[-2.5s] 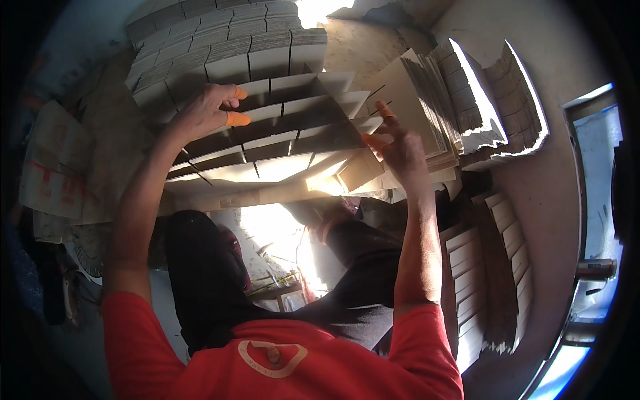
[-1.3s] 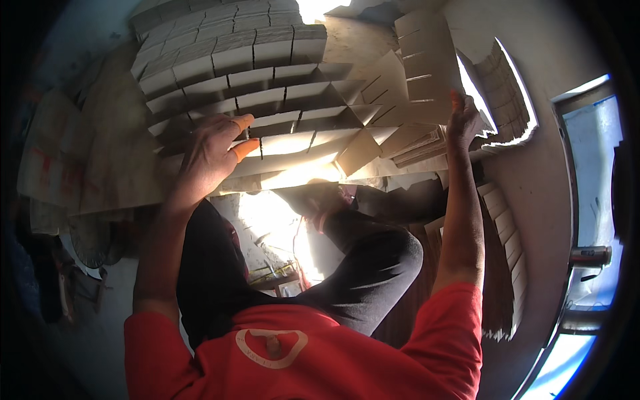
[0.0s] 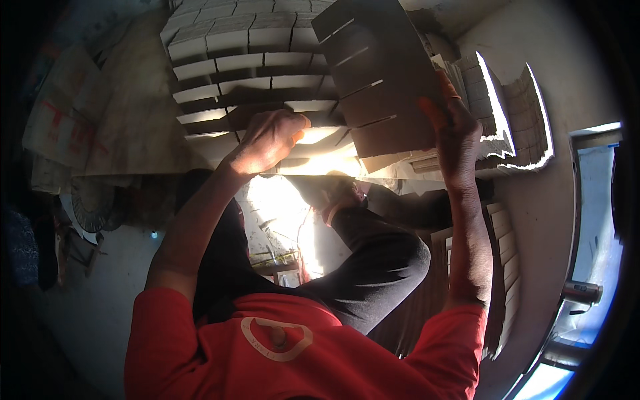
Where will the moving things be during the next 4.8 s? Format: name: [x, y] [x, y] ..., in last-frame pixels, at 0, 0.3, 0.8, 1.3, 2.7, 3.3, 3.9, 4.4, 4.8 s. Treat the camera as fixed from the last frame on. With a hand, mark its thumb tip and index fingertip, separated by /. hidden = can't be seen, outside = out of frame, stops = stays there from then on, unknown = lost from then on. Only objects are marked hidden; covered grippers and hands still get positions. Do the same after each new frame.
cardboard divider grid: [268, 108] [268, 108] [269, 105] [267, 102] [285, 111] [293, 120] [291, 106] [299, 108] [296, 110]
short slotted cardboard sheet: [382, 80] [383, 81] [379, 84] [365, 81] [336, 86] [339, 87] [336, 103] stops
short slotted cardboard sheet: hidden hidden hidden hidden hidden hidden [416, 110] [419, 109] [465, 58]
left hand: [297, 135]/[304, 125] [297, 134]/[304, 126] [297, 136]/[302, 128] [296, 135]/[302, 126] [300, 65]/[301, 51] [327, 100]/[315, 90] [310, 140]/[311, 133] [279, 146]/[279, 119] [273, 148]/[273, 126]
right hand: [428, 101]/[442, 69] [429, 103]/[442, 73] [413, 111]/[428, 77] [408, 109]/[422, 76] [366, 130]/[365, 78] [365, 124]/[360, 74] [353, 151]/[357, 116] [438, 126]/[450, 119] [479, 103]/[493, 94]

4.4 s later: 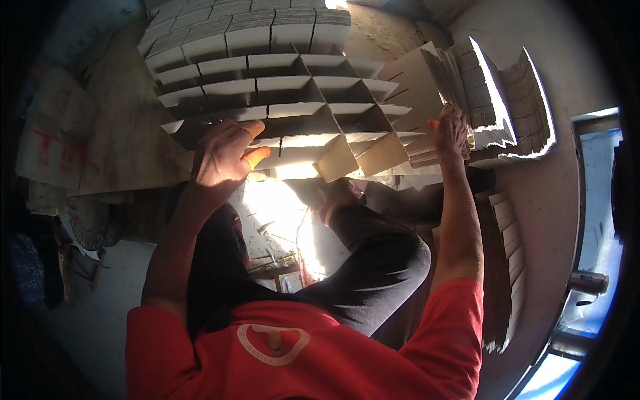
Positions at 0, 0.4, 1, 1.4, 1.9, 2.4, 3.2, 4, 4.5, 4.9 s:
cardboard divider grid: [280, 112] [279, 113] [252, 110] [253, 111] [252, 112] [256, 112] [284, 110] [280, 112] [252, 118] [218, 115]
short slotted cardboard sheet: [320, 105] [319, 103] hidden hidden hidden hidden [320, 98] [316, 100] [332, 161] [331, 162]
short slotted cardboard sheet: [412, 100] [458, 44] [300, 76] [297, 75] [273, 87] [261, 90] [267, 110] [262, 112] [280, 167] [280, 175]
short slotted cardboard sheet: hidden hidden hidden hidden hidden [395, 105] [411, 92] [430, 79] [258, 47] [195, 89]
left hand: [262, 153]/[260, 126] [257, 156]/[254, 134] [255, 149]/[258, 141] [253, 148]/[256, 143] [257, 144]/[259, 140] [261, 142]/[263, 135] [253, 152]/[262, 141] [243, 156]/[246, 123] [211, 157]/[207, 138] [214, 153]/[214, 139]
right hand: [433, 117]/[446, 109] [475, 92]/[490, 82] [359, 97]/[369, 35] [349, 92]/[353, 32] [318, 105]/[307, 68] [296, 116]/[285, 67] [432, 93]/[443, 82] [451, 97]/[458, 102] [354, 38]/[359, 3] [275, 75]/[272, 30]

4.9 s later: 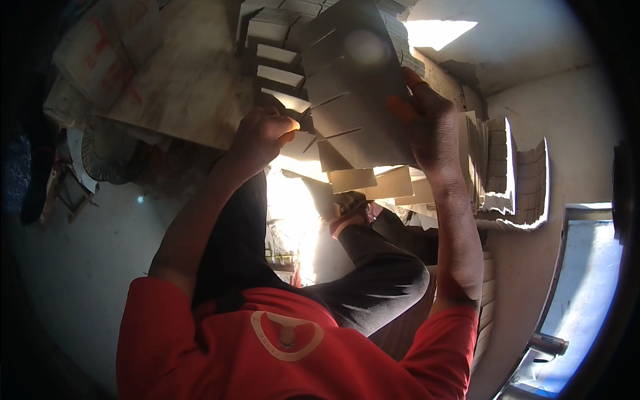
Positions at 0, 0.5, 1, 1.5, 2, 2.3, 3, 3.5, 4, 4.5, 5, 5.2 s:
cardboard divider grid: [300, 105] [300, 104] [348, 131] [348, 122] [353, 138] [390, 178] [449, 322] [429, 326] [442, 317] stops
short slotted cardboard sheet: [390, 183] [391, 182] [393, 161] [395, 140] hidden hidden hidden hidden hidden hidden hidden hidden
short slotted cardboard sheet: [350, 179] [351, 177] [352, 172] [358, 121] hidden hidden hidden hidden hidden hidden hidden hidden
short slotted cardboard sheet: [362, 88] [347, 84] [314, 90] [305, 103] hidden hidden hidden hidden hidden hidden hidden hidden
short slotted cardboard sheet: hidden hidden hidden hidden hidden [457, 171] [457, 171] [457, 171] [457, 171] [449, 157] [483, 131] [490, 124]
left hand: [291, 137]/[298, 126] [292, 136]/[296, 126] [294, 133]/[295, 126] [295, 138]/[297, 130] [299, 112]/[338, 70] [299, 119]/[305, 109] [374, 231]/[407, 220] [357, 218]/[388, 210] [352, 213]/[372, 201] [370, 104]/[380, 93] [359, 54]/[367, 49] [366, 55]/[369, 55]
right hand: [392, 104]/[402, 69] [384, 93]/[388, 58] [338, 104]/[338, 91] [311, 149]/[317, 123] [339, 117]/[364, 98] [339, 150]/[370, 110] [441, 342]/[451, 337] [427, 343]/[435, 341] [453, 324]/[462, 319] [453, 184]/[468, 183] [483, 173]/[487, 176] [487, 164]/[498, 162]

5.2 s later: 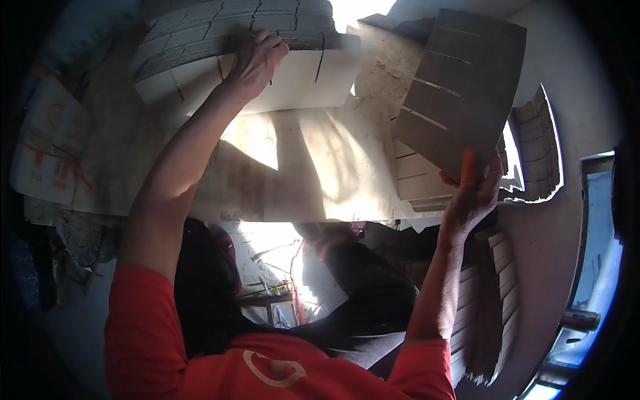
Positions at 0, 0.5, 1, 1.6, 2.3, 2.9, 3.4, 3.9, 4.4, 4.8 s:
short slotted cardboard sheet: [462, 95] [396, 87] [391, 98] [383, 103] [385, 110] [375, 110] [370, 79] [376, 80] [376, 83] [377, 90]
long slotted cardboard strip: [248, 85] [249, 111] [264, 120] [266, 138] [272, 141] [270, 159] [294, 179] [295, 182] [295, 186] [299, 192]
long slotted cardboard strip: hidden hidden [247, 80] [247, 80] [247, 80] [247, 80] [239, 88] [236, 90] [247, 101] [255, 114]
left hand: [276, 56]/[281, 55] [288, 102]/[293, 101] [306, 121]/[309, 122] [323, 142]/[331, 142] [330, 147]/[338, 145] [336, 174]/[343, 168] [280, 63]/[286, 46] [282, 66]/[285, 66] [291, 78]/[295, 76] [295, 93]/[302, 94]
right hand: [472, 152]/[488, 143] [412, 154]/[442, 126] [403, 160]/[432, 130] [389, 168]/[408, 137] [387, 165]/[413, 138] [371, 168]/[395, 132] [374, 159]/[397, 126] [381, 165]/[411, 129] stops

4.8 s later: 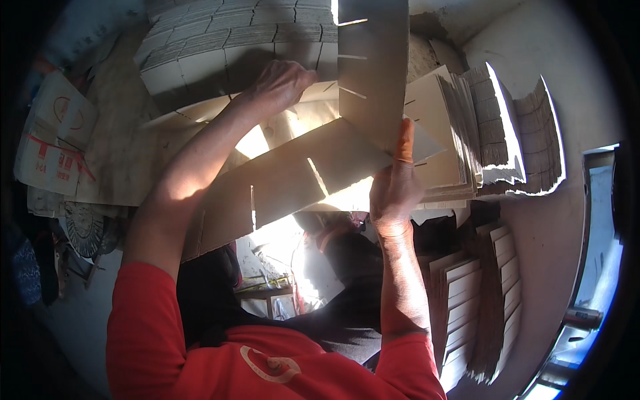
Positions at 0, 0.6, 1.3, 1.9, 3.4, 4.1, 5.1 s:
short slotted cardboard sheet: [373, 75] [368, 85] [357, 70] [357, 80] [351, 78] [355, 108] [366, 131]
long slotted cardboard strip: [297, 177] [300, 175] [298, 184] [294, 185] [296, 189] [300, 191] [289, 191]
long slotted cardboard strip: [255, 102] [272, 114] [285, 149] [286, 152] [282, 158] [286, 162] [286, 156]
long slotted cardboard strip: [235, 68] [235, 68] [240, 73] [250, 92] [281, 122] [286, 137] [284, 121]
long slotted cardboard strip: hidden hidden hidden [229, 66] [240, 77] [259, 88] [273, 94]
left hand: [295, 82]/[302, 84] [321, 100]/[321, 102] [282, 52]/[294, 36] [304, 71]/[308, 70] [283, 53]/[285, 47] [301, 70]/[302, 64] [256, 130]/[255, 110]
right hand: [382, 153]/[405, 118] [379, 164]/[395, 124] [370, 164]/[381, 132] [375, 171]/[390, 131] [373, 168]/[383, 136] [377, 181]/[384, 140] [441, 157]/[456, 146]

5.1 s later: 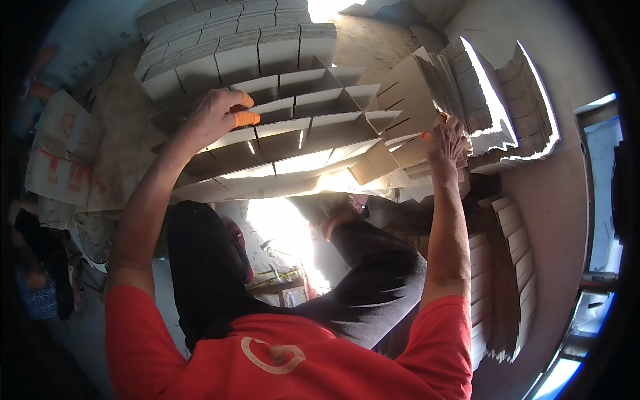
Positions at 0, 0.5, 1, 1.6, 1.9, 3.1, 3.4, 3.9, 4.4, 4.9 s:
short slotted cardboard sheet: [350, 112] [352, 111] [372, 160] hidden hidden hidden hidden hidden hidden hidden
long slotted cardboard strip: [285, 172] [290, 190] [316, 187] [286, 181] [283, 182] [243, 181] stops
long slotted cardboard strip: [280, 143] [260, 153] [283, 152] [262, 149] [252, 147] [229, 152] stops
long slotted cardboard strip: [275, 112] [268, 115] [276, 116] [246, 119] [242, 118] [233, 120] [243, 116] [245, 120] stops
long slotted cardboard strip: [262, 88] [255, 92] [265, 98] [229, 102] [226, 102] [205, 106] [205, 106] [205, 106] [225, 100] [231, 99]
short slotted cardboard sheet: [408, 105] [426, 90] [463, 74] [369, 97] [357, 94] [342, 95] [334, 94] [337, 93] [334, 91] [329, 100]
left hand: [250, 121]/[249, 104] [350, 152]/[344, 128] [393, 136]/[383, 123] [281, 161]/[283, 153] [279, 159]/[284, 153] [285, 142]/[282, 130] [260, 107]/[261, 98] [263, 111]/[265, 103] [250, 80]/[254, 74] [249, 80]/[252, 78]
right hand: [430, 132]/[443, 120] [444, 115]/[454, 118] [479, 108]/[494, 97] [423, 115]/[431, 65] [413, 116]/[420, 65] [392, 111]/[388, 66] [386, 113]/[378, 67] [388, 111]/[386, 64] [393, 122]/[390, 74] [383, 121]/[372, 75]

